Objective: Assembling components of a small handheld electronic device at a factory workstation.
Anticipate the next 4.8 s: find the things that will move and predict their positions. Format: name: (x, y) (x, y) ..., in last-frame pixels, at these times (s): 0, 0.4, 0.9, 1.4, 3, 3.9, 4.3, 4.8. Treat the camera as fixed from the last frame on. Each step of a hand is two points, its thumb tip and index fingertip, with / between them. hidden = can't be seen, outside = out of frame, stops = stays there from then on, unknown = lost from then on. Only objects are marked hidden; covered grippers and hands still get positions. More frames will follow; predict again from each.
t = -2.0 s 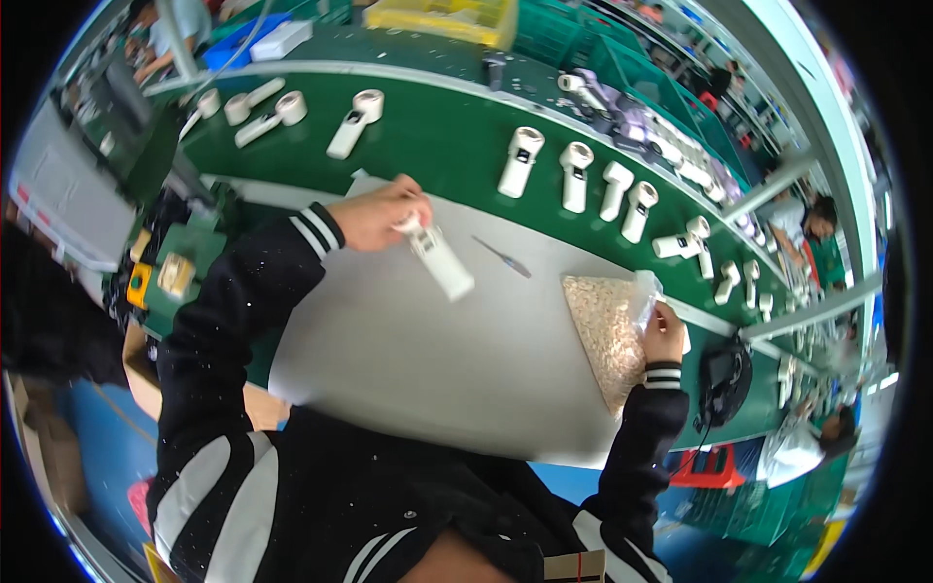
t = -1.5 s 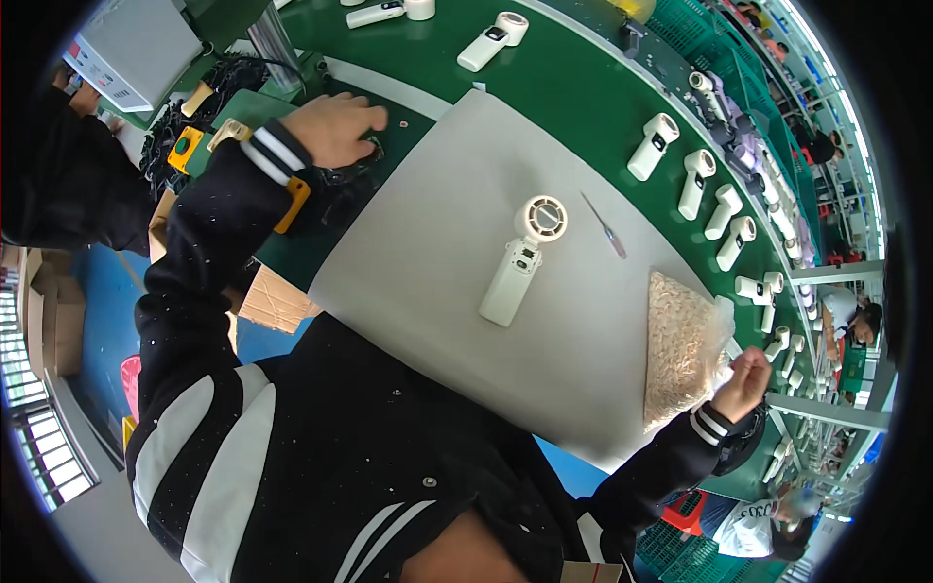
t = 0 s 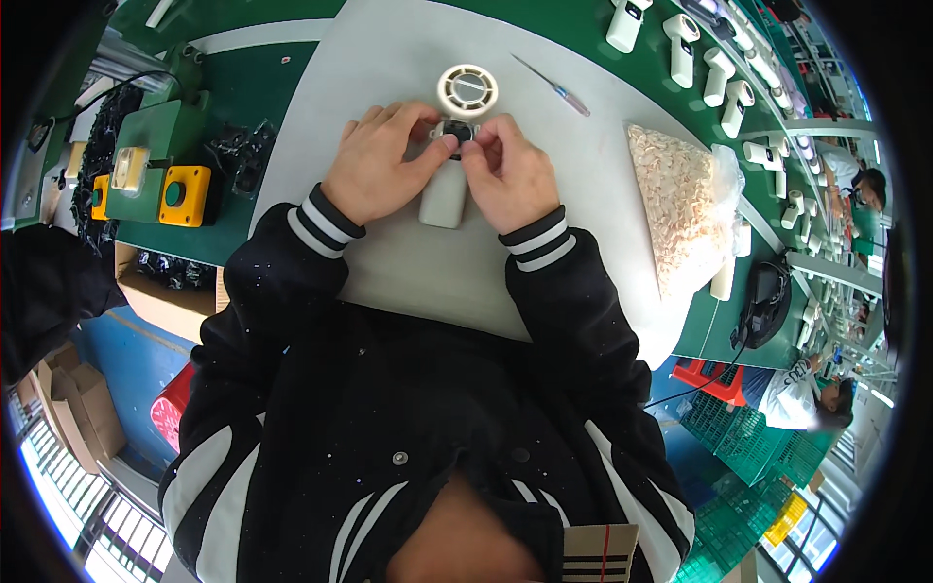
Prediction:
white handheld fan: (455, 149) (476, 72) (469, 80) (469, 63) (602, 3) stops
white handheld fan: outside outside outside outside outside (406, 128) stops
black display cover: (458, 133) (469, 82) (470, 71) (470, 60) outside stops
black display cover: hidden hidden hidden hidden hidden (264, 116) (356, 101) (388, 99)
left hand: (434, 135)/(433, 116) (468, 102)/(483, 68) (495, 113)/(508, 79) (463, 91)/(463, 39) outside (250, 127)/(264, 108) (319, 115)/(339, 93) (371, 111)/(385, 84)
right hand: (477, 147)/(481, 140) (503, 100)/(510, 66) (513, 110)/(521, 83) (469, 102)/(473, 91) (718, 203)/(716, 190) (609, 138)/(600, 118) (426, 142)/(418, 133) (420, 126)/(428, 107)

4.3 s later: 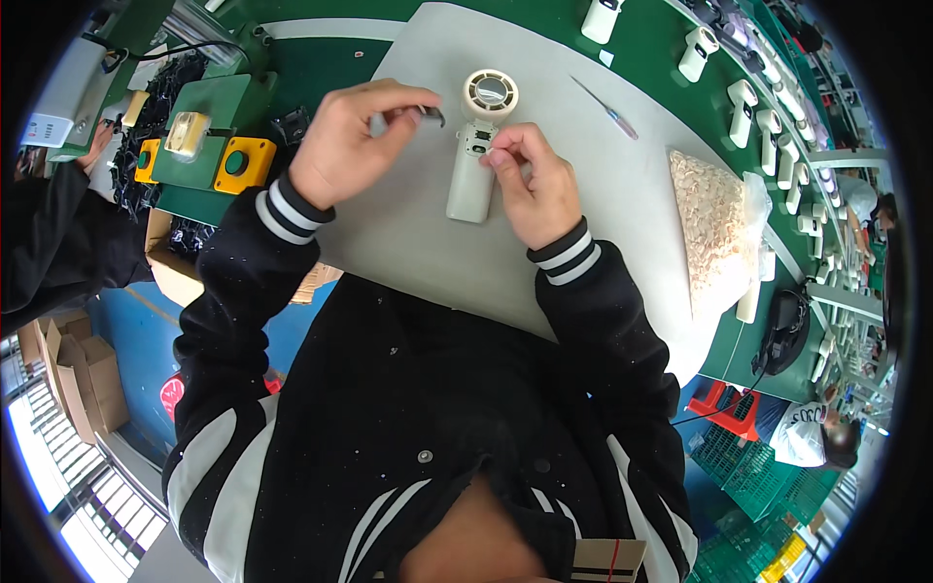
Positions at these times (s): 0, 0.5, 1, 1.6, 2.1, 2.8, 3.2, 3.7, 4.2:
white handheld fan: (478, 146) (479, 145) (480, 149) (492, 123) (546, 95) outside outside outside outside
white handheld fan: outside outside outside outside outside outside outside (648, 23) (648, 23)
black display cover: (430, 114) (460, 116) (478, 141) (487, 126) hidden hidden outside outside outside
left hand: (402, 120)/(423, 103) (450, 124)/(466, 102) (462, 136)/(463, 133) (481, 133)/(491, 110) (523, 128)/(527, 97) outside (556, 11)/outside (530, 3)/outside (532, 18)/outside
right hand: (496, 160)/(491, 151) (490, 146)/(501, 128) (494, 139)/(504, 154) (507, 139)/(508, 110) (534, 131)/(540, 93) (528, 125)/(537, 92) (523, 138)/(518, 115) (555, 130)/(547, 115) (839, 266)/(851, 278)

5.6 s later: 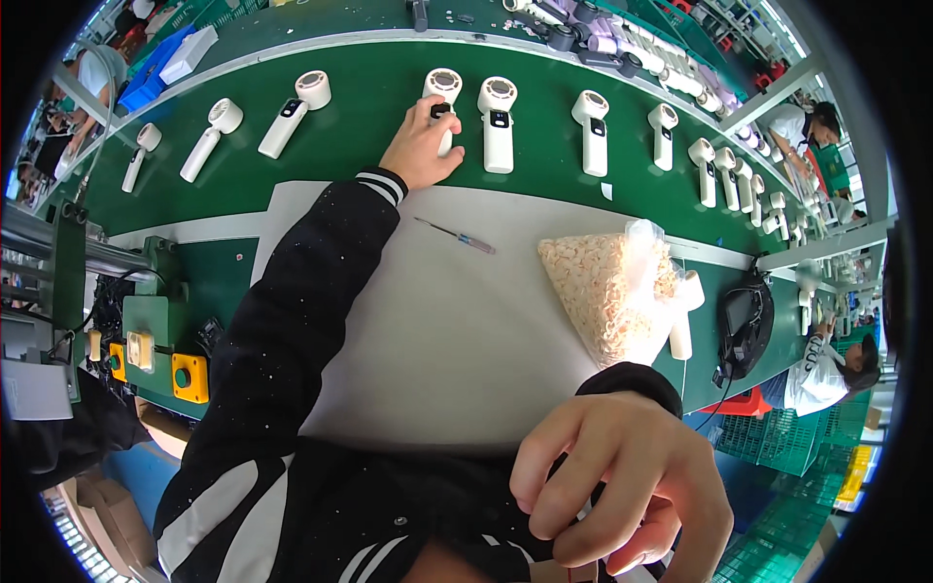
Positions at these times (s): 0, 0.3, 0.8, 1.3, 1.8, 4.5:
white handheld fan: (440, 111) (438, 106) (373, 171) stops
white handheld fan: (684, 316) (684, 316) (684, 316) (684, 316) (684, 316) (621, 212)
left hand: (452, 147)/(450, 131) (462, 140)/(454, 117) (456, 130)/(433, 97) (445, 131)/(405, 102) (450, 137)/(413, 105) (491, 246)/(501, 219)
right hand: (585, 552)/outside (586, 555)/outside (524, 576)/outside outside (469, 572)/(492, 574) (589, 271)/(607, 250)

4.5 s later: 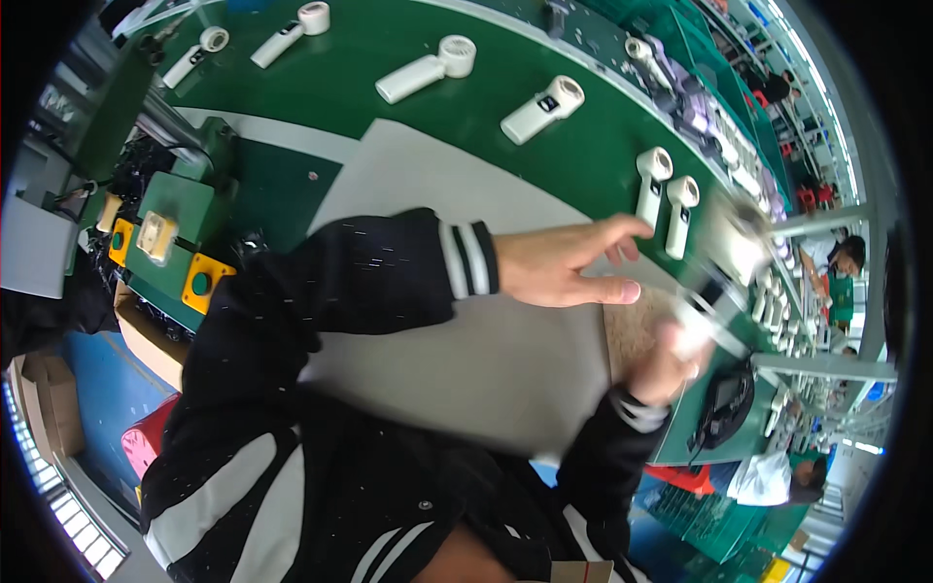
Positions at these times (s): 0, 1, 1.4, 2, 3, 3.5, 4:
white handheld fan: (714, 284) (475, 239) (473, 245) (464, 253) (481, 275) stops
small screwdriver: hidden (540, 255) (522, 283) (512, 291) (515, 311) stops
black display cover: (713, 287) (464, 263) (464, 270) (456, 277) (470, 287) stops
left hand: (620, 270)/(628, 249) (467, 281)/(468, 258) (470, 285)/(466, 257) (464, 291)/(456, 258) (477, 307)/(467, 282) (482, 326)/(488, 274) (479, 322)/(489, 285)
right hand: (676, 320)/(688, 308) (565, 261)/(541, 255) (539, 291)/(522, 280) (532, 304)/(517, 290) (566, 342)/(559, 334) (560, 341)/(555, 333) (529, 318)/(525, 315)

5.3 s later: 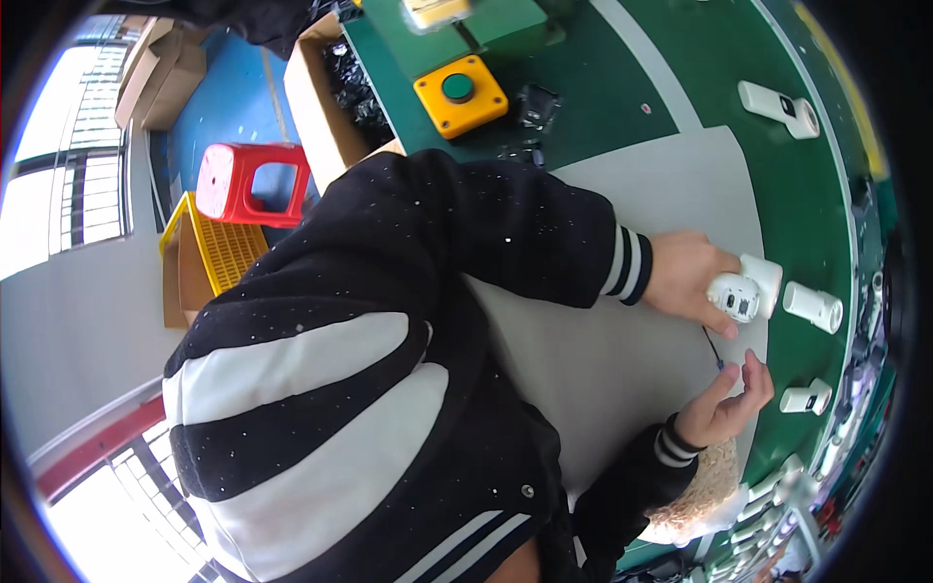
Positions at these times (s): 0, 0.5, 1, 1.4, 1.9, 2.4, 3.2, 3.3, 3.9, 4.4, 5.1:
white handheld fan: (741, 291) (728, 294) (720, 288) (721, 288) (721, 274) (720, 267) (723, 274) (723, 274) (725, 281) (726, 287) (728, 307)
tiny beige plastic button: hidden (706, 322) (701, 326) (705, 332) (712, 353) (712, 353) (712, 353) (712, 353) (712, 353) (754, 369) hidden
left hand: (724, 321)/(710, 274) (698, 324)/(710, 298) (685, 318)/(708, 290) (681, 317)/(707, 294) (704, 320)/(712, 285) (706, 311)/(718, 283) (712, 306)/(728, 279) (713, 306)/(728, 277) unknown
right hand: (722, 341)/(735, 324) (693, 329)/(710, 318) (681, 320)/(696, 321) (685, 330)/(696, 324) (711, 345)/(714, 334) (673, 324)/(681, 313) (696, 336)/(706, 319) (704, 341)/(718, 322) (692, 329)/(698, 318) (722, 329)/(732, 324) (719, 333)/(754, 316)

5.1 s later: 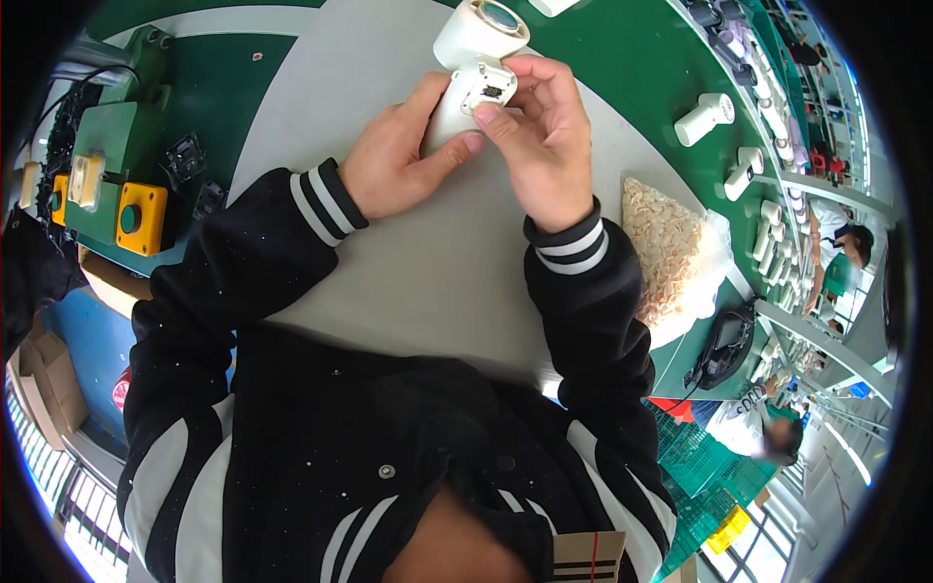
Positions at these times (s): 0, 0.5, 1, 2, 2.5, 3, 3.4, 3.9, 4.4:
white handheld fan: (474, 85) (475, 86) (467, 88) (650, 183) (714, 334) (722, 352) (722, 352) (722, 352) hidden
left hand: (472, 145)/(469, 98) (471, 144)/(466, 102) (470, 139)/(469, 97) (467, 201)/(506, 140) (477, 194)/(507, 161) (472, 174)/(497, 166) (427, 121)/(441, 105) (492, 56)/(499, 51) (498, 29)/(506, 29)
right hand: (482, 112)/(500, 62) (479, 114)/(497, 69) (481, 117)/(495, 63) (631, 224)/(673, 199) (708, 330)/(719, 335) (613, 191)/(617, 165) (480, 127)/(481, 117) (466, 138)/(469, 122) (439, 150)/(430, 113)

